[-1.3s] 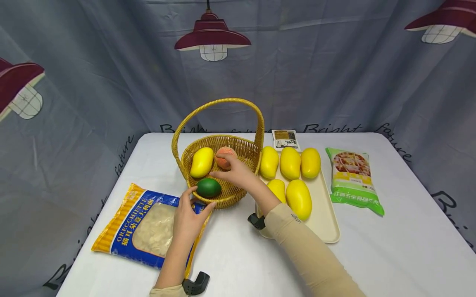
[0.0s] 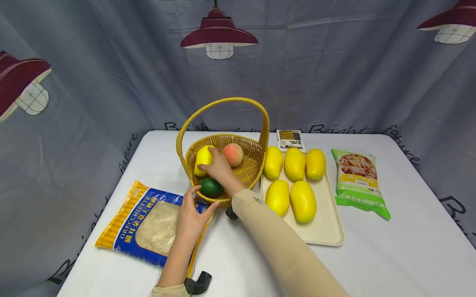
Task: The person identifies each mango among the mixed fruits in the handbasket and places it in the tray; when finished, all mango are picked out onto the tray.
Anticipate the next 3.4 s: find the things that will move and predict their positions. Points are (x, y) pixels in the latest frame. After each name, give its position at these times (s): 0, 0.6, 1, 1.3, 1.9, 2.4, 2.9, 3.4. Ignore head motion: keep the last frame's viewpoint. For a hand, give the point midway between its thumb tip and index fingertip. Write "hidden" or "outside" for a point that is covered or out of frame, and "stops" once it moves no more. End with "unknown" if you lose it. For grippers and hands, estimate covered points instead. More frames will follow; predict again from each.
yellow mango: (204, 160) (203, 159) (206, 156) (214, 153) (258, 160) (327, 181) (329, 204) (325, 202)
right hand: (208, 155) (207, 154) (211, 151) (219, 148) (267, 158) (335, 178) (332, 201) (327, 199)

